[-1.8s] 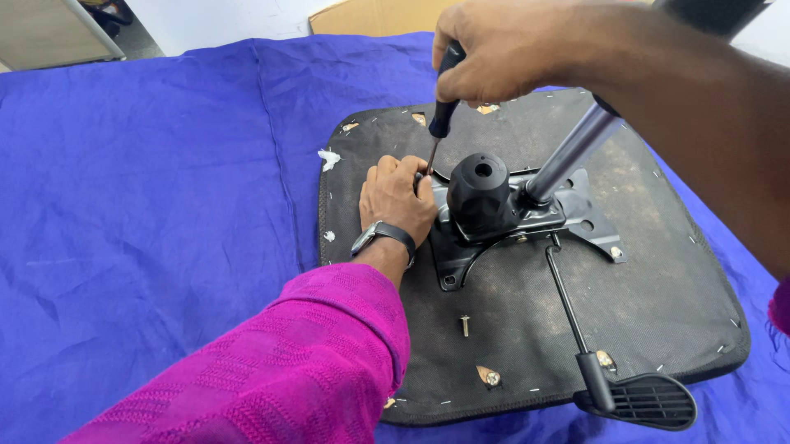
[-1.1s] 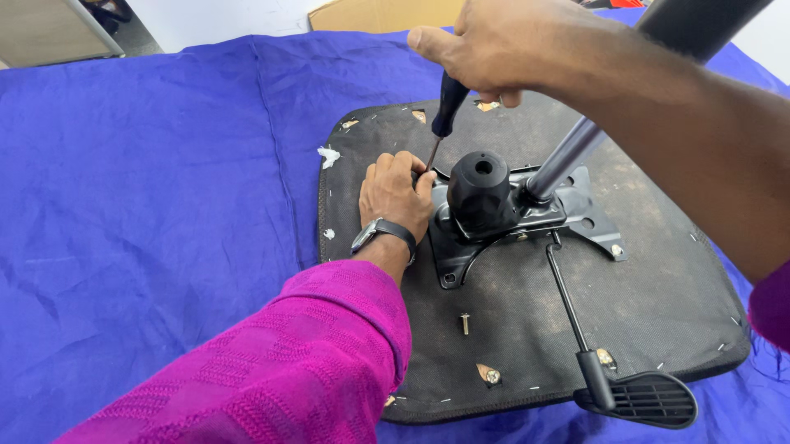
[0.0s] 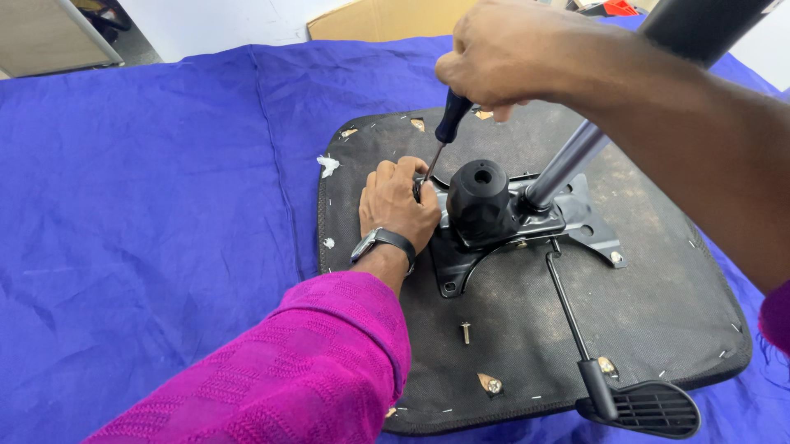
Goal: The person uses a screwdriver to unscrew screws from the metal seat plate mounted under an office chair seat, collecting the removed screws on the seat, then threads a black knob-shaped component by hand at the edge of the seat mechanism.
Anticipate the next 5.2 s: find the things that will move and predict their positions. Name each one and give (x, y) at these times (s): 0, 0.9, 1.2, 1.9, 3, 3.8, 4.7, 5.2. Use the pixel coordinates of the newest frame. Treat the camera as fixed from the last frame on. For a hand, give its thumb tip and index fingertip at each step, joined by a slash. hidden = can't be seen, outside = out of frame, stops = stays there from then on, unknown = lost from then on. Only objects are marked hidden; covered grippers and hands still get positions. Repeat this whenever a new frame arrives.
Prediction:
right hand: (457, 68)/(493, 100) (464, 78)/(503, 104) (438, 74)/(500, 110) (461, 50)/(497, 98) (448, 70)/(486, 96) (441, 62)/(477, 96) (450, 52)/(485, 78) (450, 72)/(487, 86)

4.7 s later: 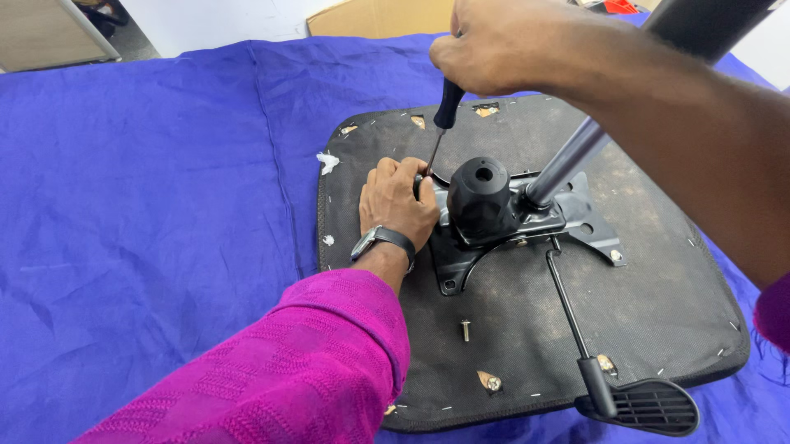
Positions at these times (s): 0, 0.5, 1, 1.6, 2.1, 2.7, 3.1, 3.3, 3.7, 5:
dark-handled screwdriver: (448, 109) (444, 112) (450, 112) (444, 110) (446, 110) (445, 113) (432, 103) (438, 108) (433, 113) (443, 111)
right hand: (449, 49)/(484, 75) (449, 69)/(486, 83) (451, 68)/(496, 90) (452, 72)/(481, 87) (456, 69)/(490, 85) (453, 62)/(486, 76) (409, 47)/(474, 84) (428, 49)/(469, 87) (401, 36)/(453, 77) (444, 50)/(498, 60)

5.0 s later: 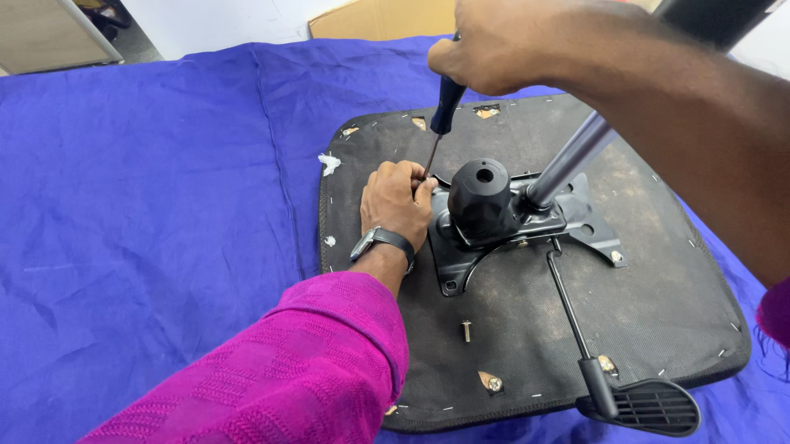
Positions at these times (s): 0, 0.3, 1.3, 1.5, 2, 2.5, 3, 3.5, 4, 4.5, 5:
right hand: (446, 53)/(500, 64) (449, 53)/(498, 62) (454, 58)/(499, 67) (454, 59)/(493, 62) (435, 52)/(474, 89) (432, 60)/(480, 86) (448, 65)/(497, 84) (431, 66)/(487, 101) (436, 94)/(477, 83) (447, 91)/(476, 91) (448, 74)/(475, 87)

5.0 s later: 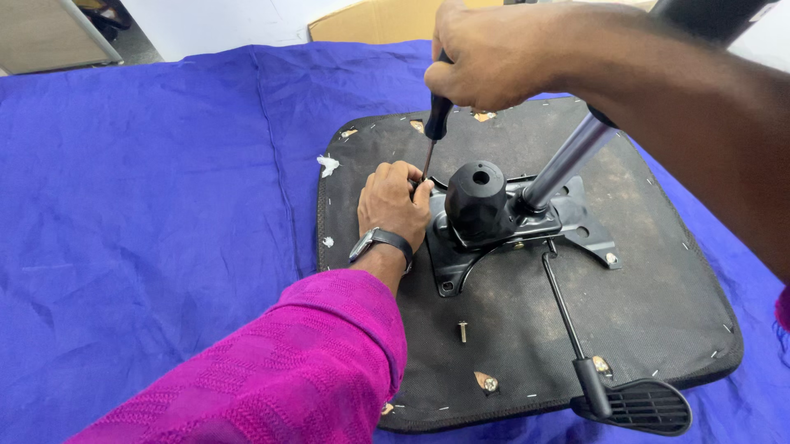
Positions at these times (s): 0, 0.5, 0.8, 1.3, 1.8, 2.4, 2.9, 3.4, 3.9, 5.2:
silver screw: (421, 184) (421, 184) (421, 185) (419, 187) (417, 190) (414, 190) (416, 189) (416, 190) (417, 192) (414, 198)
left hand: (430, 183)/(420, 182) (428, 182)/(421, 182) (438, 183)/(416, 185) (425, 181)/(420, 177) (424, 190)/(424, 173) (434, 193)/(415, 171) (426, 191)/(413, 168) (420, 190)/(414, 169) (428, 193)/(409, 169) (375, 220)/(376, 202)
right hand: (445, 78)/(472, 90) (424, 67)/(443, 54) (417, 53)/(467, 81) (402, 71)/(441, 64) (438, 99)/(443, 51) (432, 87)/(447, 62) (435, 86)/(445, 53) (436, 86)/(447, 55) (429, 84)/(447, 53) (419, 92)/(439, 59)

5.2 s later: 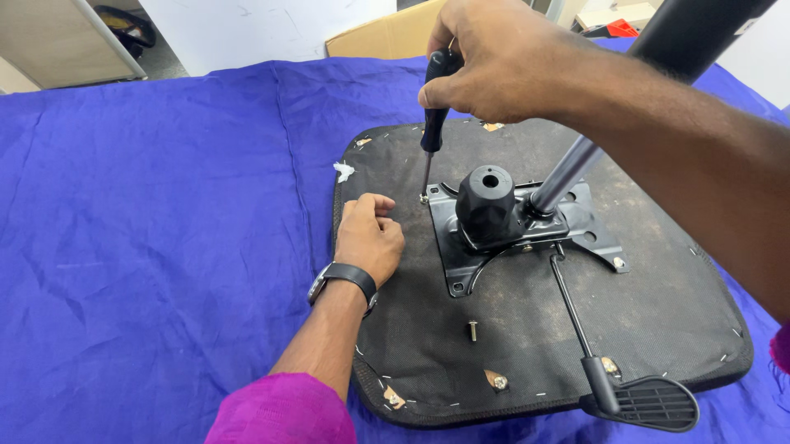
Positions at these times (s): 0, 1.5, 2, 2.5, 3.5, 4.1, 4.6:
dark-handled screwdriver: (432, 131) (490, 256) (515, 269) (514, 264) (521, 256) (536, 234) (536, 242)
silver screw: (423, 199) (447, 318) (468, 348) (473, 355) (470, 342) stops
left hand: (386, 223)/(387, 206) (413, 284)/(415, 275) (421, 286)/(421, 277) (485, 345)/(428, 283) (481, 336)/(429, 282) (473, 332)/(430, 283) (452, 287)/(427, 279)
right hand: (429, 98)/(447, 68) (499, 233)/(512, 207) (532, 239)/(544, 223) (524, 233)/(550, 220) (539, 220)/(559, 212) (554, 178)/(565, 167) (551, 212)/(564, 184)

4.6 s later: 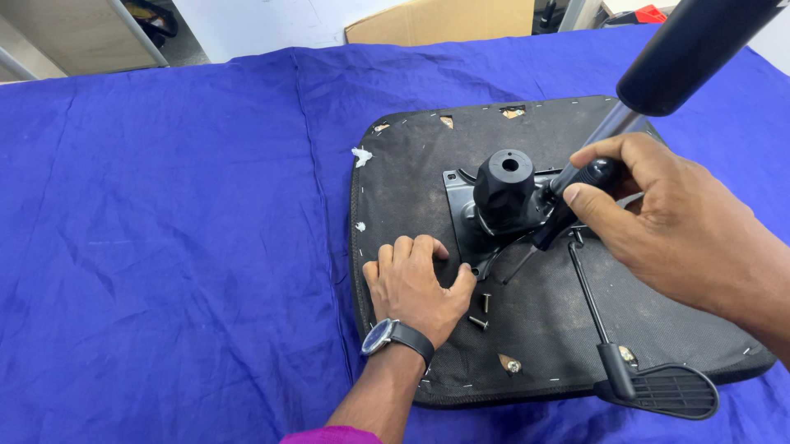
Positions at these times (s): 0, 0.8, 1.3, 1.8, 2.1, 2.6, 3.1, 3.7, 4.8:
left hand: (467, 269)/(442, 260) (455, 265)/(437, 265) (452, 265)/(438, 263) (454, 267)/(438, 263) (458, 266)/(438, 261) (455, 266)/(438, 266) (448, 264)/(439, 264) (446, 265)/(439, 267) (433, 265)/(420, 249)
right hand: (573, 194)/(587, 167) (544, 198)/(571, 197) (531, 198)/(555, 201) (526, 202)/(547, 209) (528, 200)/(551, 206) (524, 199)/(554, 203) (526, 202)/(554, 208) (526, 202)/(556, 211) (521, 197)/(554, 206)

